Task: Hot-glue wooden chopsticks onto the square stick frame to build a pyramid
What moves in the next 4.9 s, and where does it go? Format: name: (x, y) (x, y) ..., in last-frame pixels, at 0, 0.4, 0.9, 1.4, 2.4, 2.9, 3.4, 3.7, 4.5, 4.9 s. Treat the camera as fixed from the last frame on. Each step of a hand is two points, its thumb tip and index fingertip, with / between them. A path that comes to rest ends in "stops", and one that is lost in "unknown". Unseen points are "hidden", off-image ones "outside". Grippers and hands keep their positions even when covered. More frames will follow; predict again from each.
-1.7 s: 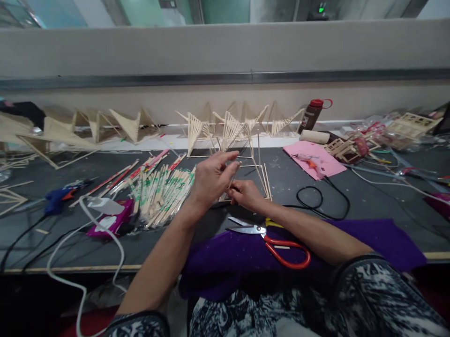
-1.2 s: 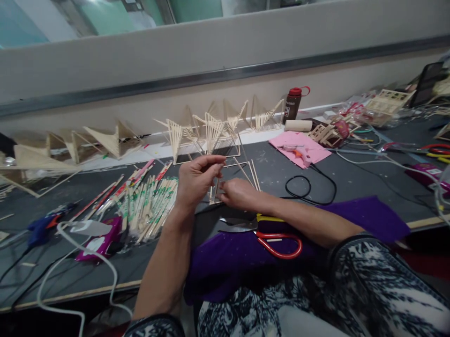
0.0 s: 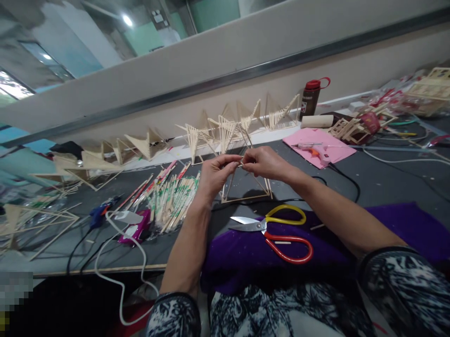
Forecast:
left hand: (238, 165)/(240, 159) (240, 164)/(243, 159) (244, 163)/(245, 159) (247, 163)/(246, 159) stops

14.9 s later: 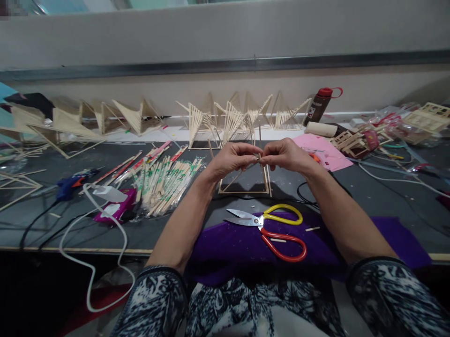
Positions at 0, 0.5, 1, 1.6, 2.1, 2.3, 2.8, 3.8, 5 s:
right hand: (259, 163)/(264, 165) (257, 163)/(263, 165) (259, 165)/(263, 168) (260, 166)/(266, 170) (261, 167)/(265, 170) (261, 166)/(265, 171) (261, 166)/(264, 170) (260, 167)/(264, 171) (308, 148)/(307, 152)

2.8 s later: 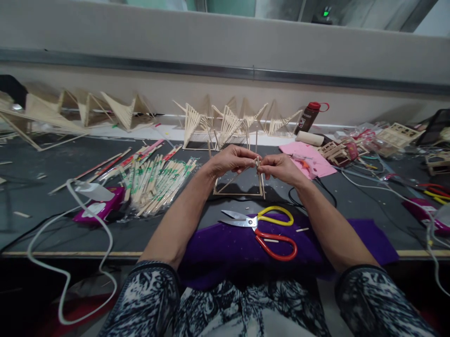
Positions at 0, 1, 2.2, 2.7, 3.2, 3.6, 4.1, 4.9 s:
pink hot glue gun: (307, 163) (307, 163) (307, 163) (310, 163) (320, 152) (334, 142) (306, 150) (294, 160)
right hand: (257, 169)/(260, 174) (257, 170)/(260, 174) (300, 155)/(299, 158) (306, 167)/(311, 169) (310, 158)/(315, 163) (319, 152)/(321, 152) (298, 169)/(296, 163) (289, 177)/(285, 180)

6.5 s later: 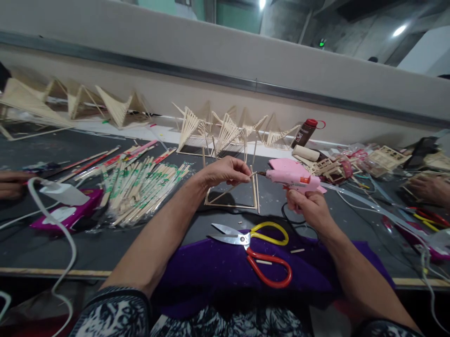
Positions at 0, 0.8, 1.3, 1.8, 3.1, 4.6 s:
pink hot glue gun: (293, 177) (293, 176) (293, 176) (292, 178) (290, 182) (305, 167)
right hand: (288, 192)/(291, 209) (288, 192)/(292, 211) (288, 192)/(292, 211) (287, 193)/(291, 211) (285, 194)/(286, 208) (303, 171)/(296, 174)

